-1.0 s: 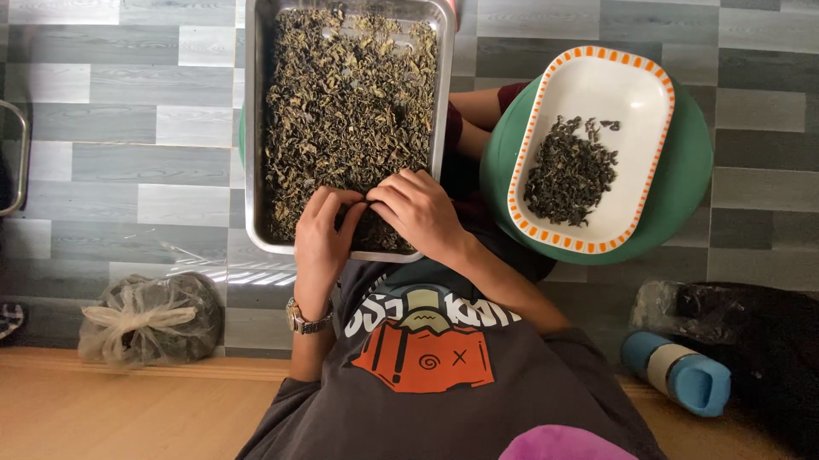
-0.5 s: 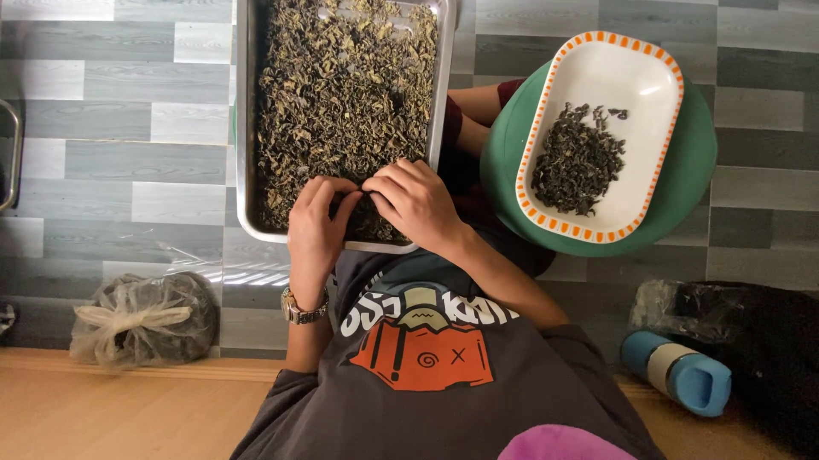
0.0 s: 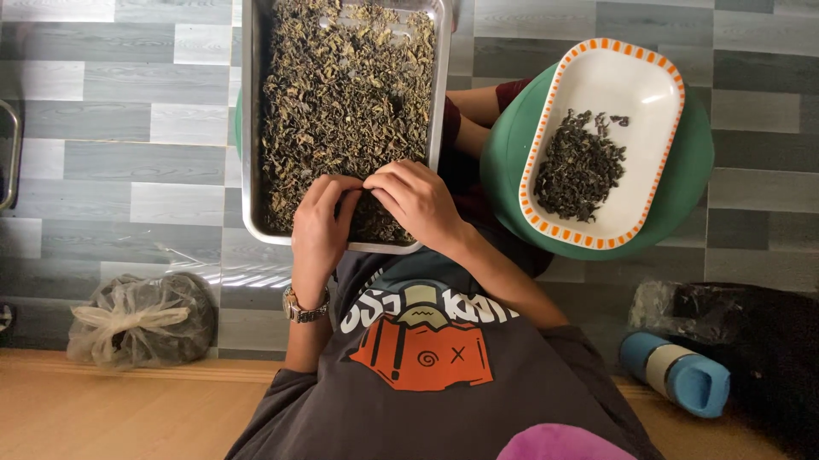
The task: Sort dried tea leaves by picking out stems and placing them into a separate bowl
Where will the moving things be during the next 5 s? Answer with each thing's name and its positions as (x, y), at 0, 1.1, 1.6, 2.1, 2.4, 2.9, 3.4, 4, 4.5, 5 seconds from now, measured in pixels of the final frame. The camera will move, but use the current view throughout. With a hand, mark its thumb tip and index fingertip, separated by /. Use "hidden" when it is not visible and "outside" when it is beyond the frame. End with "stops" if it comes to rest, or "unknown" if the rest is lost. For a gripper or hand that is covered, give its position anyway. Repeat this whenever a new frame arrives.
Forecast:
dried tea leaf with stem: (363, 188) (364, 192) (368, 191) (370, 188) (369, 187) (379, 182) hidden hidden hidden hidden
left hand: (358, 190)/(360, 187) (369, 197)/(361, 189) (372, 195)/(363, 190) (369, 193)/(364, 191) (368, 192)/(363, 191) (359, 191)/(362, 186) (364, 192)/(360, 180) (367, 190)/(363, 170) (366, 192)/(362, 185) (362, 190)/(357, 187)
right hand: (373, 186)/(365, 185) (371, 188)/(365, 190) (373, 188)/(369, 191) (375, 185)/(370, 187) (375, 185)/(370, 187) (386, 180)/(386, 173) (388, 178)/(381, 178) (378, 190)/(369, 163) (377, 191)/(367, 178) (374, 188)/(367, 181)

